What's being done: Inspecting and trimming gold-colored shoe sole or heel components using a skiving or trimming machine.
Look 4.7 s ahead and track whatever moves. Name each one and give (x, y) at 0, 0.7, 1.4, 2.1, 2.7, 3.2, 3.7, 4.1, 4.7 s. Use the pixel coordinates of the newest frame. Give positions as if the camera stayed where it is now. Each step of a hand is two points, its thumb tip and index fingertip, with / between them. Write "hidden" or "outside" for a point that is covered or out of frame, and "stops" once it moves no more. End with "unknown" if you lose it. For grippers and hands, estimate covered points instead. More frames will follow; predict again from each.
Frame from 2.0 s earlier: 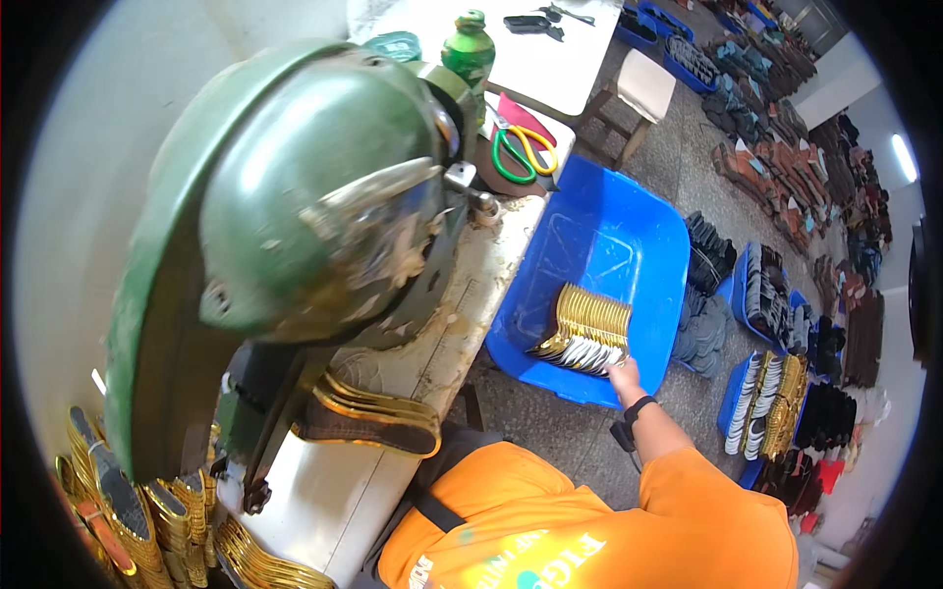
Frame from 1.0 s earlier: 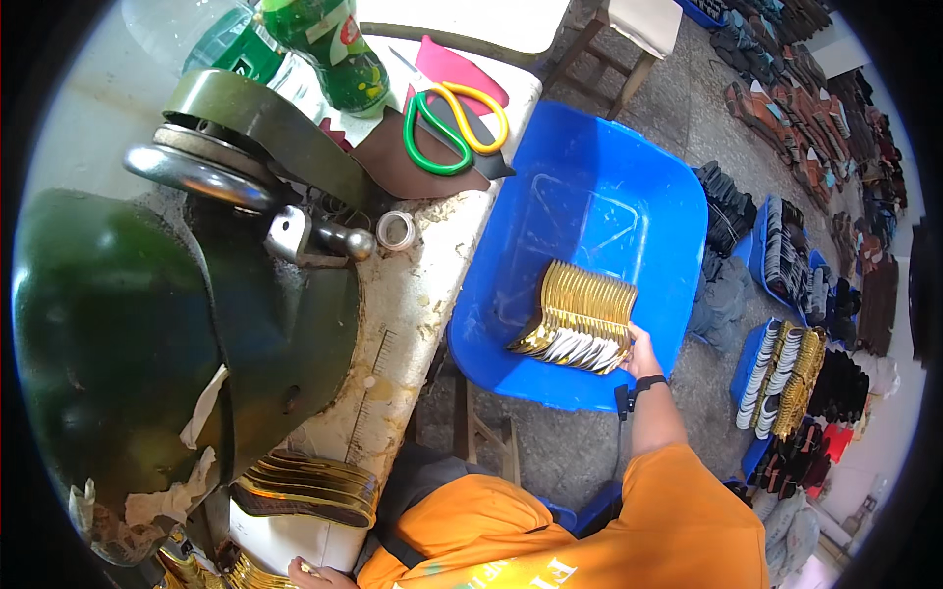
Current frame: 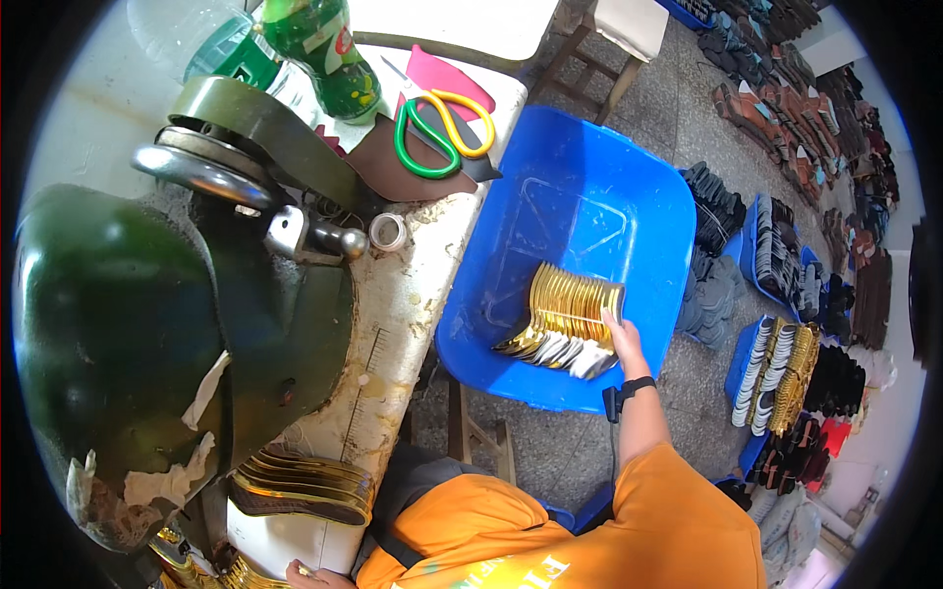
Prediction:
rubber band: (572, 317) (575, 317) (578, 314) (562, 316) (571, 323) (570, 315) (574, 318) (571, 319) (553, 322)
left hand: (310, 570)/(292, 561) (311, 569)/(295, 561) (321, 566)/(300, 557) (322, 573)/(297, 562) (319, 573)/(296, 562) (316, 574)/(294, 564) (511, 515)/(499, 465) (526, 411)/(516, 393) (489, 373)/(474, 322)
right hand: (604, 313)/(608, 325) (614, 311)/(609, 326) (601, 334)/(626, 323) (558, 290)/(586, 270) (565, 298)/(587, 282) (593, 274)/(605, 266) (612, 315)/(602, 315) (601, 324)/(601, 317) (598, 327)/(586, 328)

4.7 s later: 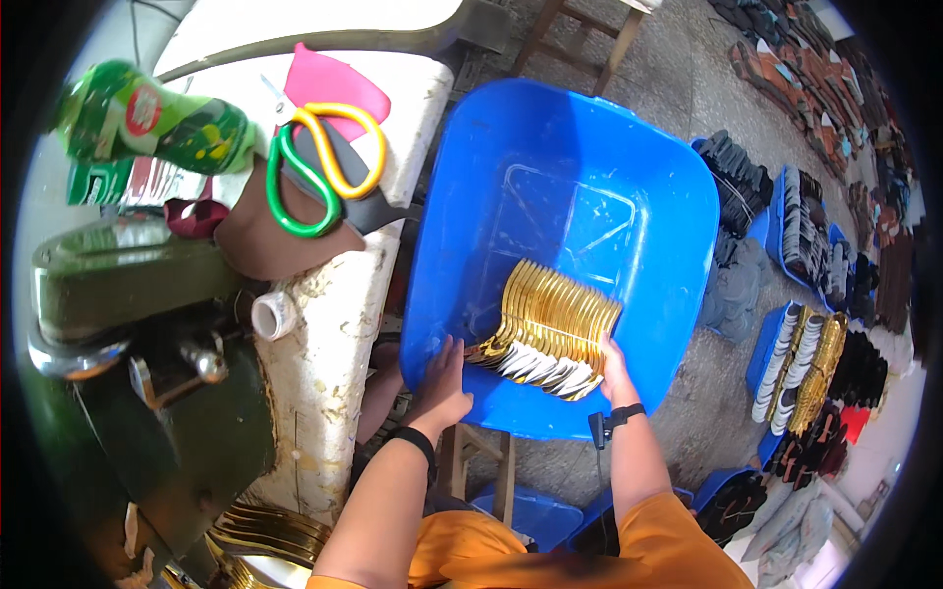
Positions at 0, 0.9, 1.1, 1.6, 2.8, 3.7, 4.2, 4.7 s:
stack of gold insoles with white toe edging: (551, 330) (532, 343) (543, 356) (535, 541) outside outside outside outside
rubber band: (551, 328) (535, 338) (539, 379) (549, 557) hidden hidden outside outside
left hand: (473, 395)/(456, 340) (482, 394)/(464, 357) (508, 390)/(506, 361) outside outside outside outside outside
right hand: (603, 332)/(590, 331) (582, 360)/(567, 355) (600, 366)/(575, 358) (620, 452)/(592, 461) outside outside outside outside/(271, 576)

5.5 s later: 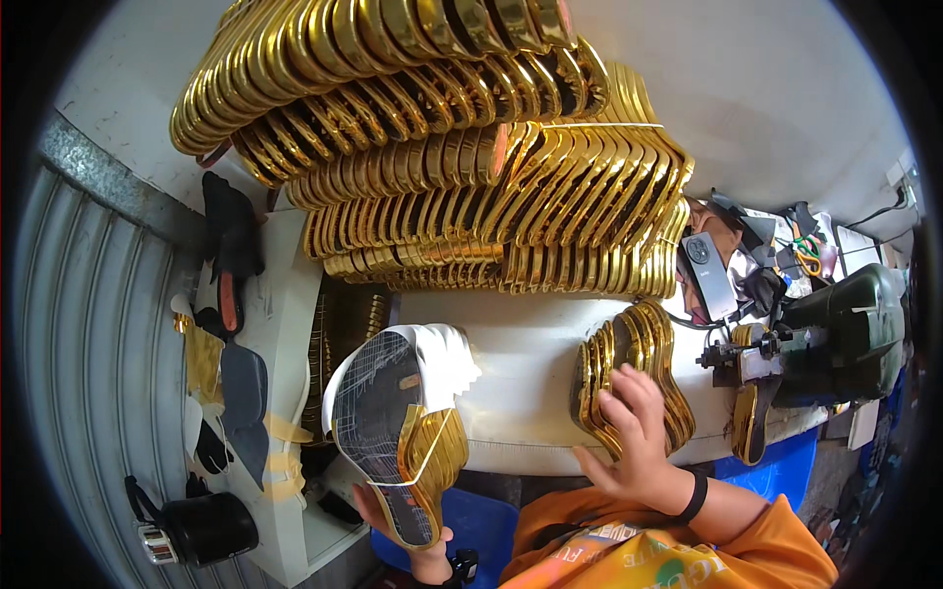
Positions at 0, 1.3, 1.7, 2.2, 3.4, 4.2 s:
stack of gold insoles: (631, 380) (607, 391) (605, 391) (595, 384) (595, 396) (596, 396)
small stack of gold insoles: (753, 417) (749, 414) (741, 422) (649, 372) (638, 394) (638, 394)
rubber band: (417, 470) (416, 445) stops
left hand: (451, 526)/(354, 486) (600, 428)/(543, 374) (601, 423)/(545, 368) (608, 427)/(544, 381) (523, 447)/(512, 418) (523, 443)/(527, 432)
right hand: (583, 445)/(601, 397) (749, 416)/(761, 393) (742, 423)/(748, 380) (632, 426)/(673, 371) (677, 429)/(681, 403) (721, 409)/(732, 405)

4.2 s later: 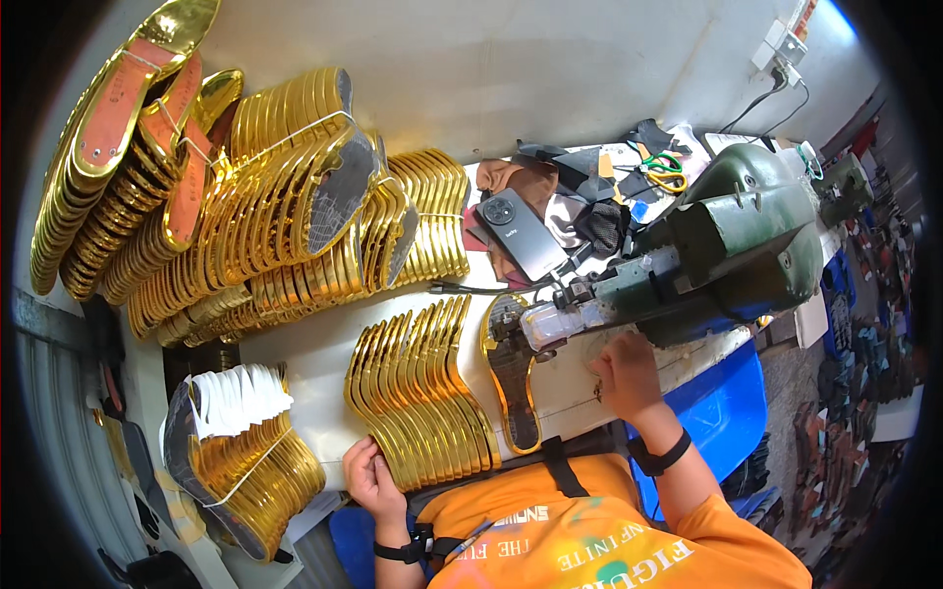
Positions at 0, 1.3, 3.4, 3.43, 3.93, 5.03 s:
stack of gold insoles: (404, 401) (404, 401) (408, 399) (409, 400) (412, 393) (395, 451)
small stack of gold insoles: (454, 387) (454, 387) (469, 380) (471, 380) (472, 375) (487, 412)
single gold-edged insole: (511, 373) (511, 373) (479, 381) (480, 381) (480, 378) (498, 420)
rubber band: (601, 386) (648, 345) (450, 467) (450, 468) (428, 415) (428, 495)
left hand: (375, 457)/(375, 445) (402, 483)/(403, 475) (385, 468)/(380, 447) (383, 462)/(378, 445) (372, 415)/(359, 376) (402, 503)/(352, 454)
right hand: (593, 370)/(605, 362) (657, 354)/(665, 352) (523, 436)/(497, 404) (522, 439)/(497, 406) (495, 397)/(472, 368) (500, 501)/(477, 440)

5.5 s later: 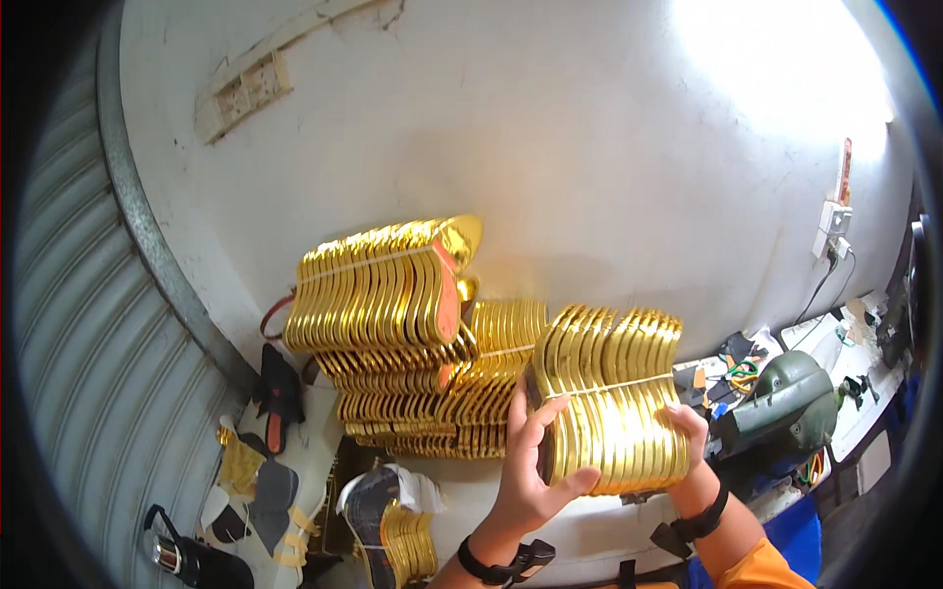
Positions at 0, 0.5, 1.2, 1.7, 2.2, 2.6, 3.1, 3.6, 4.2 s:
stack of gold insoles: (589, 401) (528, 334) (508, 338) stops
small stack of gold insoles: (654, 398) (580, 329) (557, 332) stops
single gold-edged insole: (676, 398) (596, 323) (572, 328) (564, 335) hidden hidden hidden hidden hidden
rubber band: (610, 386) (534, 320) (519, 326) stops
rubber band: (395, 546) (395, 546) (395, 546) (395, 546) (394, 544) (394, 557) (440, 586) outside (688, 516)
left hand: (599, 470)/(565, 397) (549, 400)/(522, 358) (483, 405)/(456, 403) (458, 588)/(434, 549) (379, 567)/(343, 525) (399, 567)/(371, 529) (376, 543)/(373, 513) (393, 548)/(398, 523) (344, 550)/(368, 539)
right hand: (671, 404)/(629, 387) (598, 327)/(569, 326) (576, 317)/(552, 318) (627, 423)/(606, 409) outside (422, 571)/(411, 535) outside outside (670, 526)/(675, 521)

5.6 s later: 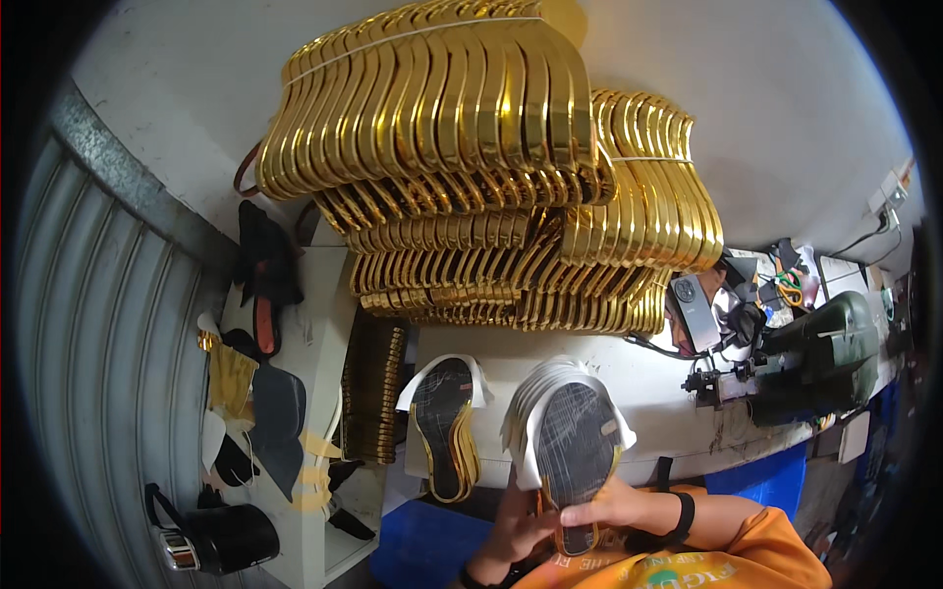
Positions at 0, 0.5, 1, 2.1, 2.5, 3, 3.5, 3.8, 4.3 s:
stack of gold insoles with white toe edging: (446, 427) (446, 427) (426, 405) (411, 399) stops
stack of gold insoles with white toe edging: (569, 449) (519, 425) (495, 416) (509, 415) stops
single insole with white toe edging: hidden hidden hidden (466, 416) (599, 470) (667, 472) (679, 469) (683, 461) (686, 466)
left hand: (558, 511)/(543, 453) (432, 434)/(386, 404) (419, 415)/(419, 391) (486, 452)/(446, 444) (611, 516)/(619, 490) (622, 465)/(632, 448) (688, 508)/(685, 468) (701, 486)/(699, 459) (694, 494)/(701, 457)
right hand: (557, 518)/(540, 467) (507, 451)/(517, 413) (475, 438)/(496, 401) (589, 435)/(584, 428) (656, 448)/(642, 428) (711, 438)/(697, 454) (709, 466)/(708, 460) (721, 455)/(712, 453) (722, 464)/(715, 463)

